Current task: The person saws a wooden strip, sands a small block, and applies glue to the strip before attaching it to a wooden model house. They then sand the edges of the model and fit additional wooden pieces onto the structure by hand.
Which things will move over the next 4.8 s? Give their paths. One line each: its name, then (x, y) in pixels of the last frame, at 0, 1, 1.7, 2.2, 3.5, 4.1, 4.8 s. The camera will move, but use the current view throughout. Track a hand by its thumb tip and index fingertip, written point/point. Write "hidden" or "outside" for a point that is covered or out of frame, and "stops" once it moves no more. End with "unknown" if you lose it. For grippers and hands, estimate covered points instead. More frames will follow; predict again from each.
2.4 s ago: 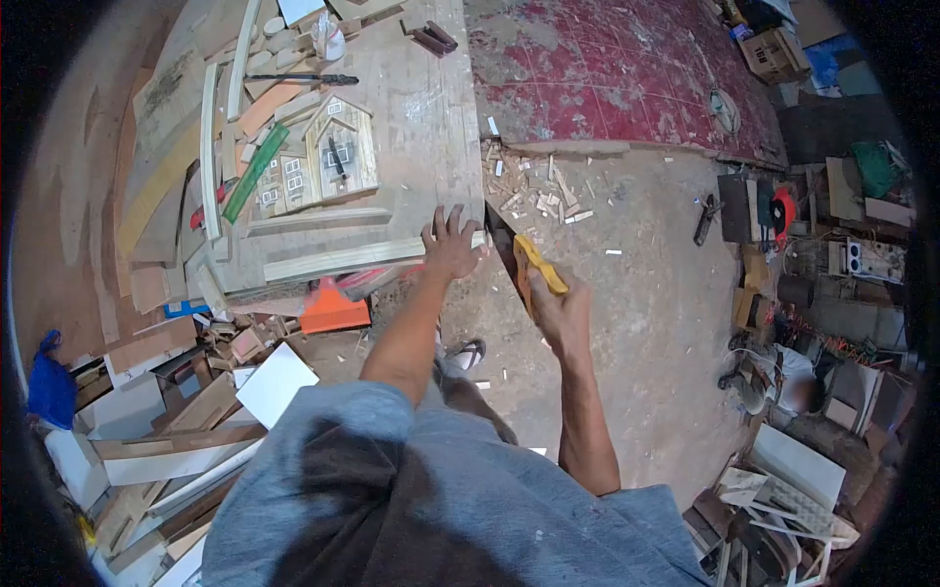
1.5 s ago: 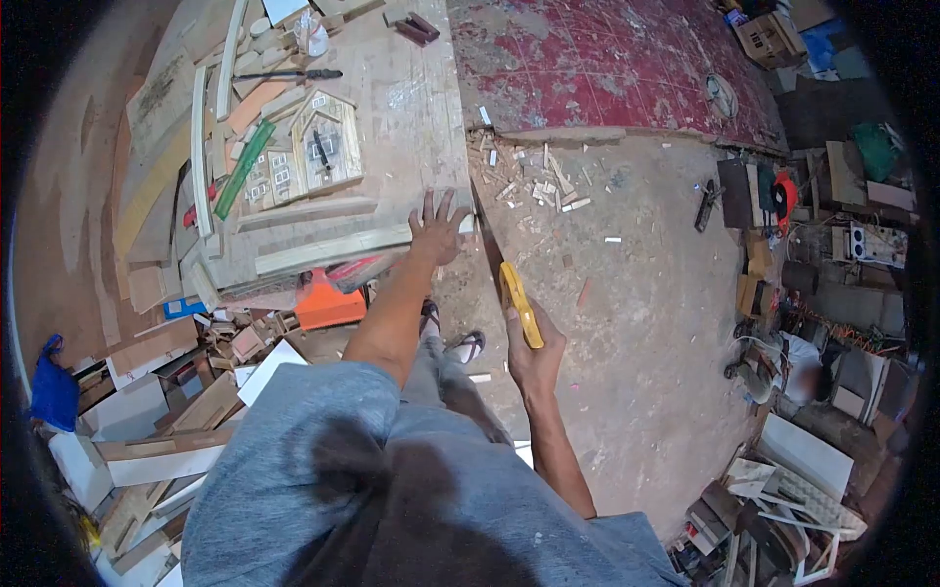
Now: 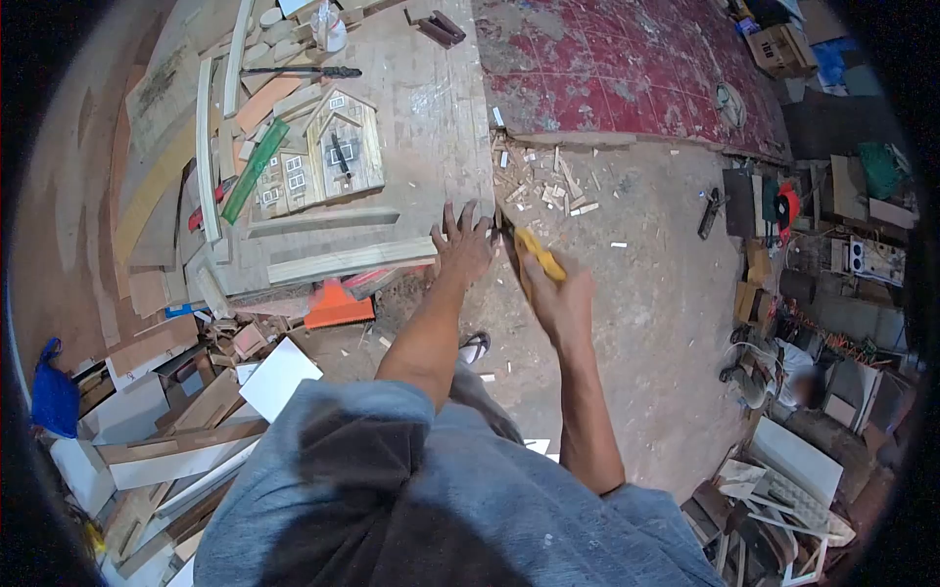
hand saw with yellow handle: (523, 248) (523, 236) (528, 242) (523, 237) (534, 249) (522, 249) (592, 362)
long pale wooden strip: hidden (380, 254) (380, 253) (379, 254) (382, 254) (382, 254) (413, 369)
right hand: (533, 255)/(538, 255) (525, 238)/(534, 247) (538, 227)/(539, 246) (526, 219)/(529, 235) (540, 243)/(543, 256) (524, 252)/(529, 255) (598, 385)/(600, 374)

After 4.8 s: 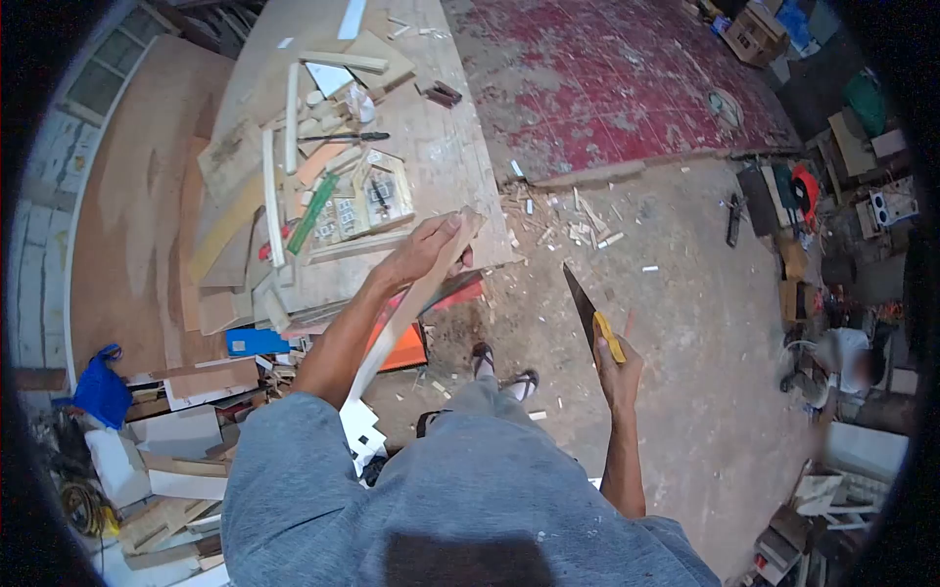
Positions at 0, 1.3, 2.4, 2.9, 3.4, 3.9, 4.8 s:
hand saw with yellow handle: (593, 320) (536, 199) (518, 249) (518, 257) (568, 297) (532, 239) (441, 159)
long pale wooden strip: (419, 296) (399, 277) (419, 272) (417, 273) (416, 274) (417, 275) (401, 282)
left hand: (457, 215)/(470, 241) (475, 230)/(468, 234) (504, 246)/(498, 238) (504, 244)/(496, 235) (504, 244)/(496, 237) (507, 246)/(496, 237) (452, 242)/(459, 227)
right hand: (602, 339)/(607, 334) (526, 235)/(540, 217) (535, 288)/(539, 277) (528, 294)/(535, 280) (577, 343)/(582, 333) (541, 279)/(549, 261) (454, 207)/(430, 186)

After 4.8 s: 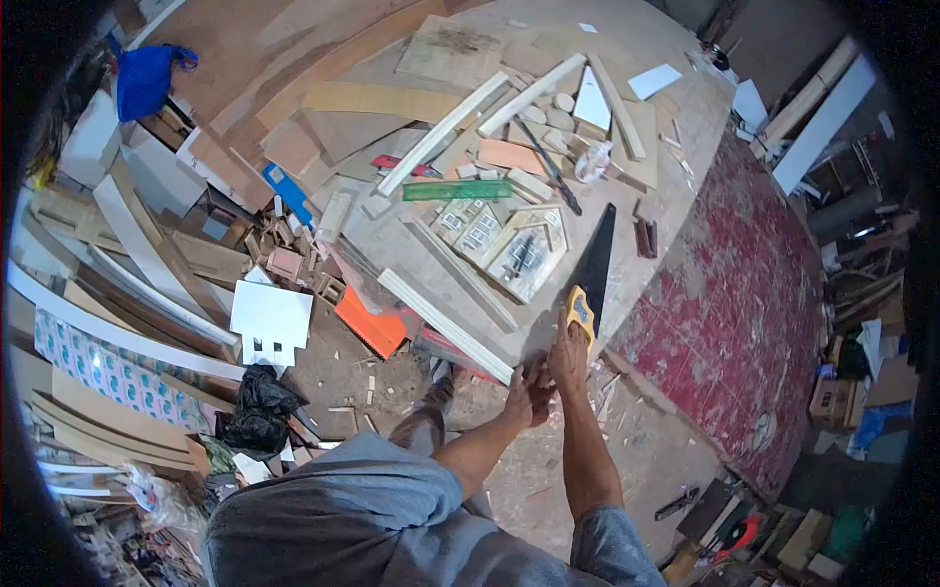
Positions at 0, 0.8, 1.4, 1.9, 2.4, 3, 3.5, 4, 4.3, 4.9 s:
long pale wooden strip: (454, 333) (455, 333) (490, 341) (502, 355) (494, 352) (488, 346) (485, 343) stops
red utility knife: (401, 166) (401, 166) (397, 175) (585, 457) (563, 416) stops
left hand: (526, 362)/(542, 355) (386, 169)/(398, 159) (383, 204)/(389, 181) (531, 426)/(541, 411) (545, 403)/(559, 390) (559, 401)/(558, 388) stops
right hand: (560, 343)/(566, 308) (515, 384)/(522, 359) (521, 390)/(535, 373) (574, 452)/(572, 452) (556, 420)/(562, 410) (561, 417)/(562, 410) (559, 410)/(556, 418) (559, 417)/(559, 421) (563, 411)/(559, 419) (556, 416)/(552, 423)

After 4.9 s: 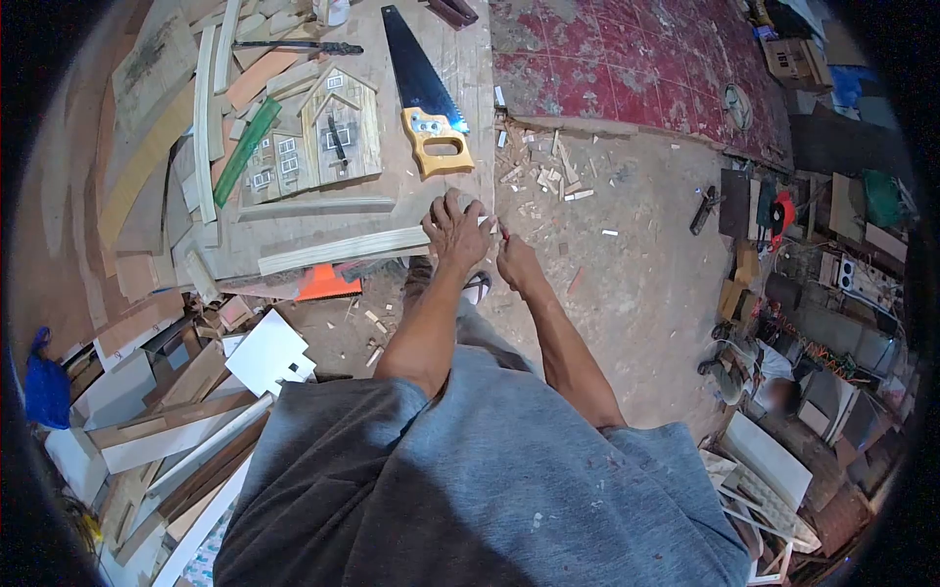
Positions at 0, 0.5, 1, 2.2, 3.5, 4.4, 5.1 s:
red utility knife: (504, 230) (519, 214) (385, 75) (387, 67) stops
folded dark brown sandpaper: (451, 10) (451, 10) (451, 10) (480, 90) (580, 318) (556, 315) (534, 256)
small pale wooden block: hidden hidden hidden (467, 23) (608, 353) (579, 340) hidden
left hand: (491, 226)/(480, 214) (492, 221)/(476, 208) (486, 237)/(472, 208) (468, 221)/(458, 194) (589, 347)/(589, 322) (558, 341)/(560, 330) (487, 246)/(483, 217)
right hand: (501, 241)/(506, 247) (512, 230)/(519, 218) (394, 95)/(391, 71) (493, 36)/(493, 20) (601, 354)/(621, 335) (569, 341)/(588, 322) (541, 262)/(537, 255)

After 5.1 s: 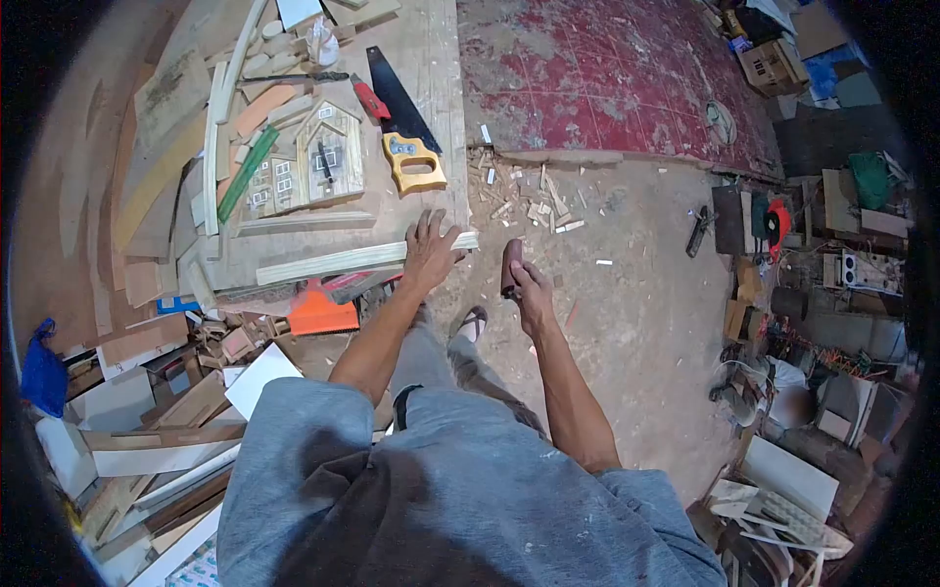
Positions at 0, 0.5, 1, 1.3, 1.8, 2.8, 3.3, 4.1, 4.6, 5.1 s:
folded dark brown sandpaper: (511, 267) (483, 246) (494, 231) (493, 228) (483, 245) stops
right hand: (512, 265)/(511, 262) (479, 226)/(479, 242) (486, 215)/(487, 238) (487, 218)/(489, 240) (487, 230)/(482, 248) (483, 244)/(484, 241) (490, 229)/(487, 252) (485, 219)/(483, 242) (486, 241)/(489, 257) (484, 240)/(483, 253)

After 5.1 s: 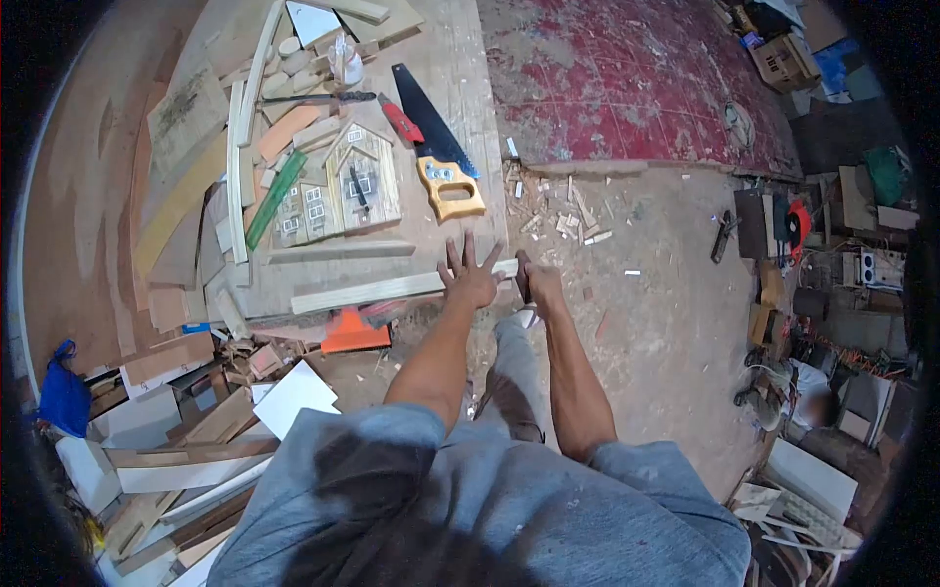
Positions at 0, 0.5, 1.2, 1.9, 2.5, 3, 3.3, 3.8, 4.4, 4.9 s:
folded dark brown sandpaper: (523, 274) (522, 270) (520, 256) (521, 289) (511, 274) (510, 252) (512, 264) stops
right hand: (525, 266)/(523, 279) (523, 255)/(523, 272) (525, 254)/(519, 257) (518, 286)/(515, 275) (516, 281)/(519, 263) (520, 268)/(530, 248) (517, 276)/(521, 255) (513, 251)/(529, 252) (508, 252)/(531, 250) (513, 258)/(531, 256)

